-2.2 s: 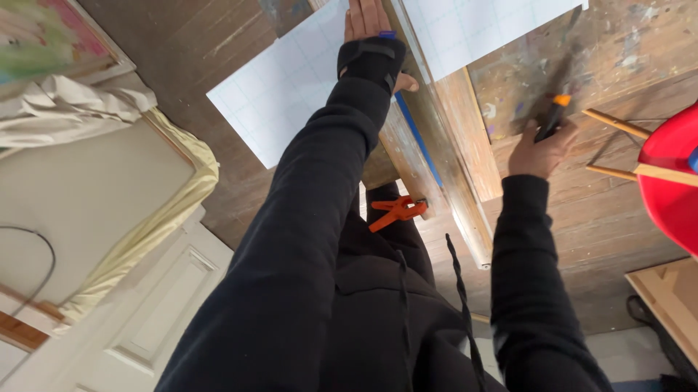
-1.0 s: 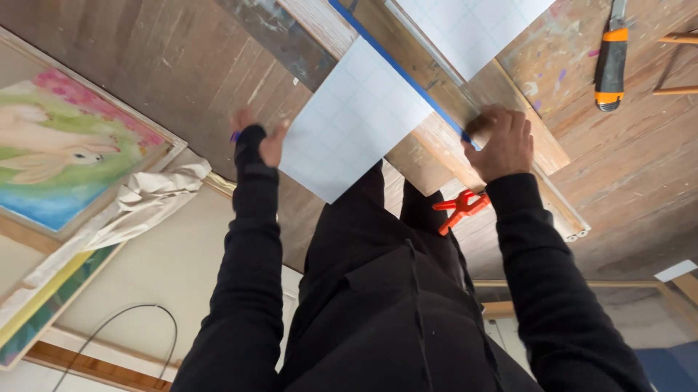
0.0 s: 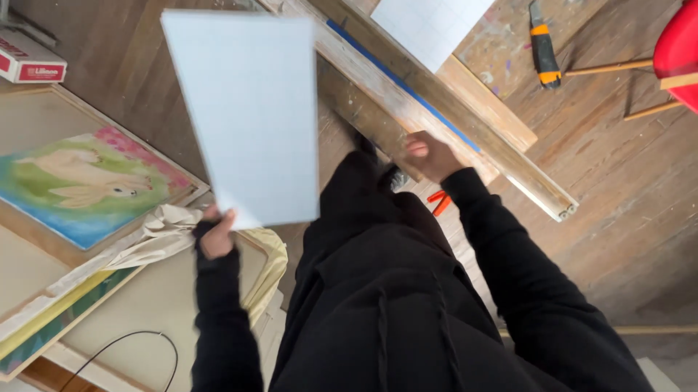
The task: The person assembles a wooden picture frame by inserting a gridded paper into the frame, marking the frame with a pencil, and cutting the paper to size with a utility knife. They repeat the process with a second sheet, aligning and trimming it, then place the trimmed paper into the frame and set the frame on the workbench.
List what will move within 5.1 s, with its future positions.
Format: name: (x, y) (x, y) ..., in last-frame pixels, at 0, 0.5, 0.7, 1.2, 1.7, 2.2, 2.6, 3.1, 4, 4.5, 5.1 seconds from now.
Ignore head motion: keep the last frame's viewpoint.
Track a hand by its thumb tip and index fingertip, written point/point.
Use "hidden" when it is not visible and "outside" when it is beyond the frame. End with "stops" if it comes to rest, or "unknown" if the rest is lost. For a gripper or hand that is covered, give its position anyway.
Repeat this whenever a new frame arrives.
long gridded white sheet: (251, 118) (397, 57) (377, 12) outside outside outside outside outside outside outside outside
left hand: (235, 211)/(234, 203) (343, 89)/(342, 69) (326, 47)/(324, 23) (280, 37)/(275, 21) (362, 23)/outside (374, 25)/(388, 1) (374, 21)/(393, 3) (376, 3)/(398, 12) outside outside outside
right hand: (407, 155)/(412, 137) (424, 138)/(427, 118) (502, 55)/(483, 53) outside (511, 17)/(512, 24) (487, 80)/(496, 81) (490, 75)/(500, 77) (503, 73)/(515, 73) (498, 107)/(516, 92) stops

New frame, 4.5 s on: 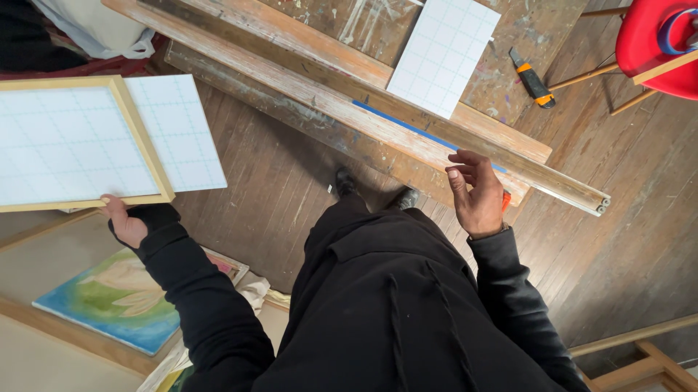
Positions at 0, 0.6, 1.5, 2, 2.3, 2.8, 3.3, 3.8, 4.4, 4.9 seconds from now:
long gridded white sheet: (87, 138) (91, 144) (100, 145) (160, 113) (337, 125) (369, 123) (387, 119) (370, 122) (296, 155) (336, 111)
light wooden picture frame: (57, 143) (61, 149) (66, 145) (128, 102) (325, 109) (364, 110) (385, 106) (369, 103) (295, 119) (338, 73)
left hand: (103, 198)/(97, 184) (105, 203)/(101, 192) (113, 200)/(105, 186) (168, 174)/(162, 160) (296, 157)/(293, 135) (324, 173)/(326, 151) (332, 182)/(339, 171) (331, 196)/(330, 177) (298, 220)/(289, 206) (323, 180)/(315, 165)
right hand: (451, 171)/(461, 154) (447, 170)/(458, 153) (446, 168)/(456, 150) (444, 166)/(452, 149) (421, 148)/(419, 133) (424, 139)/(420, 127) (441, 135)/(439, 119) (424, 135)/(421, 123) unknown

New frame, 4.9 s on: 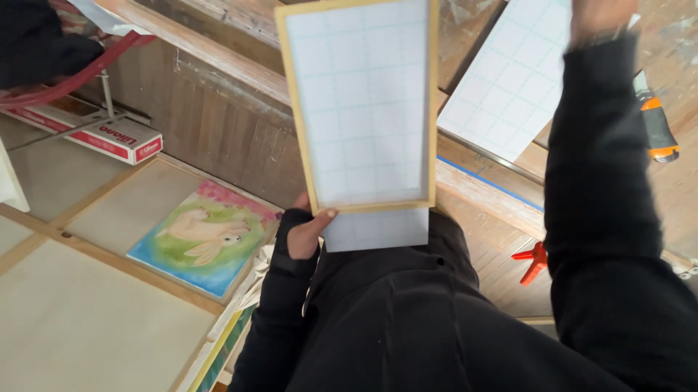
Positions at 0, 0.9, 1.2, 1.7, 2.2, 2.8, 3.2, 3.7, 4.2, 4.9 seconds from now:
long gridded white sheet: (365, 128) (396, 194) (399, 198) (405, 205) (402, 201) (405, 205) (406, 205) (404, 204) (401, 196) (401, 198)
light wooden picture frame: (363, 107) (401, 186) (403, 189) (409, 197) (406, 192) (409, 196) (410, 196) (408, 196) (406, 187) (406, 189)
green pencil: hidden (485, 243) (486, 245) (487, 247) (486, 255) (488, 258) (488, 257) (486, 256) (506, 285) (456, 250)
left hand: (332, 211)/(330, 187) (344, 246)/(344, 212) (346, 249)/(345, 218) (348, 255)/(346, 222) (347, 246)/(346, 218) (347, 249)/(349, 221) stops
right hand: (534, 10)/(521, 18) (454, 229)/(457, 212) (459, 230)/(463, 211) (463, 233)/(463, 216) (458, 239)/(465, 222) (459, 241)/(464, 225) (461, 239)/(465, 221) (459, 239)/(463, 220) (551, 290)/(517, 276) (465, 248)/(462, 248)

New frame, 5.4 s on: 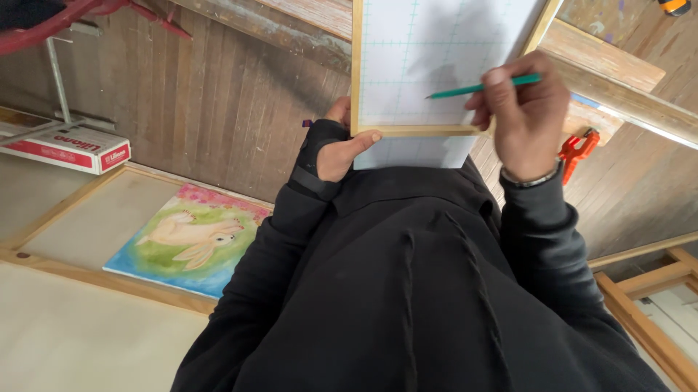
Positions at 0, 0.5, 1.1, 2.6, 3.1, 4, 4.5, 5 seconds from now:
long gridded white sheet: (438, 49) (443, 51) (444, 50) (446, 52) (454, 47) (460, 46) (443, 44) (454, 42)
light wooden picture frame: (445, 35) (450, 37) (449, 36) (452, 38) (460, 32) (470, 27) (449, 28) (463, 29)
green pencil: (483, 87) (406, 114) (406, 117) (410, 122) (402, 125) (529, 129) (591, 149) (512, 140)
left hand: (376, 134)/(367, 98) (375, 136)/(369, 103) (375, 135)/(368, 103) (376, 134)/(369, 103) (381, 133)/(375, 101) (389, 135)/(383, 104) (370, 117)/(364, 76) (358, 106)/(359, 57)
right hand: (504, 67)/(501, 81) (407, 105)/(416, 112) (409, 108)/(416, 112) (411, 115)/(426, 117) (396, 122)/(415, 122) (522, 125)/(539, 128) (607, 104)/(587, 135) (471, 146)/(471, 134)

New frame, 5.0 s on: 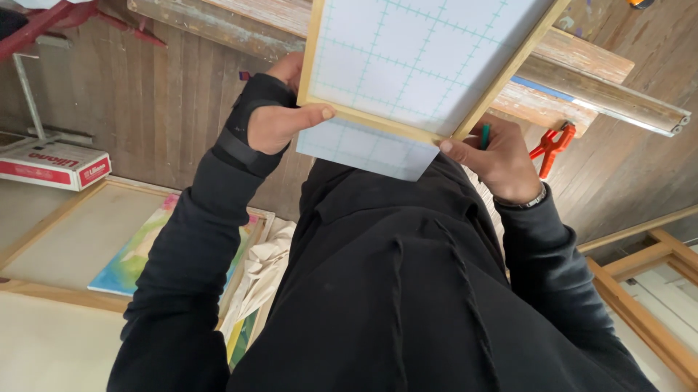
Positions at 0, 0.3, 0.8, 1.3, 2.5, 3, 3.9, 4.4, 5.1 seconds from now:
long gridded white sheet: (420, 44) (406, 47) (400, 49) (412, 51) (408, 48) (387, 44) outside (296, 10) outside
light wooden picture frame: (428, 30) (412, 34) (406, 36) (419, 37) (415, 33) (393, 29) outside outside hidden
green pencil: (484, 137) (476, 140) (495, 137) (497, 144) (465, 138) (520, 85) (605, 3) hidden hidden
left hand: (329, 112)/(328, 62) (334, 125)/(333, 71) (338, 128)/(335, 78) (343, 130)/(334, 72) (339, 131)/(332, 72) (332, 126)/(323, 73) (312, 90)/(298, 54) (318, 104)/(295, 81) (361, 19)/outside
right hand: (445, 145)/(445, 132) (435, 148)/(437, 137) (467, 134)/(466, 120) (507, 127)/(499, 139) (448, 134)/(465, 134) (558, 88)/(539, 100) outside outside outside

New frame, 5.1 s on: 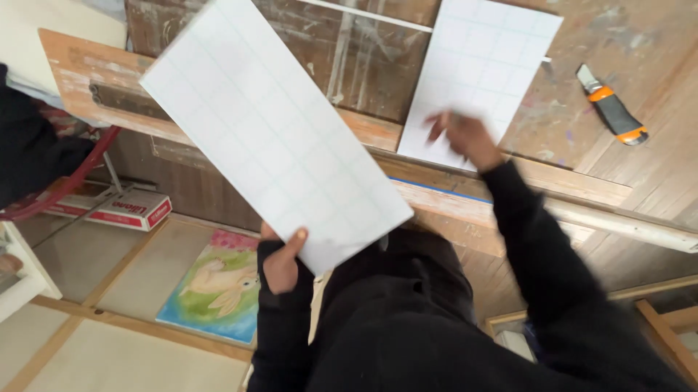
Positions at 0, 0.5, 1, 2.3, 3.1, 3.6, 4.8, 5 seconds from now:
long gridded white sheet: (273, 136) (290, 147) (330, 201) (310, 200) (272, 195) (295, 196) (375, 256) (374, 248)
gridded white sheet: (480, 82) (480, 82) (480, 82) (442, 146) (364, 130) (250, 121) hidden hidden
long metal straightedge: (412, 173) (412, 173) (412, 173) (412, 173) (412, 173) (412, 173) (549, 186) (560, 194)
green pencil: hidden (422, 226) (454, 265) (515, 146) (423, 125) (426, 146) (661, 232) (681, 241)
left hand: (304, 231)/(288, 202) (334, 214)/(338, 190) (196, 215)/(196, 198) (249, 273)/(247, 257) (233, 283)/(230, 262) (257, 282)/(253, 260) (346, 336)/(333, 310) (347, 326)/(339, 300)
right hand: (445, 111)/(431, 120) (404, 215)/(408, 199) (441, 251)/(437, 228) (485, 144)/(502, 144) (405, 119)/(409, 121) (409, 149)/(418, 156) (653, 251)/(692, 217) (672, 262)/outside

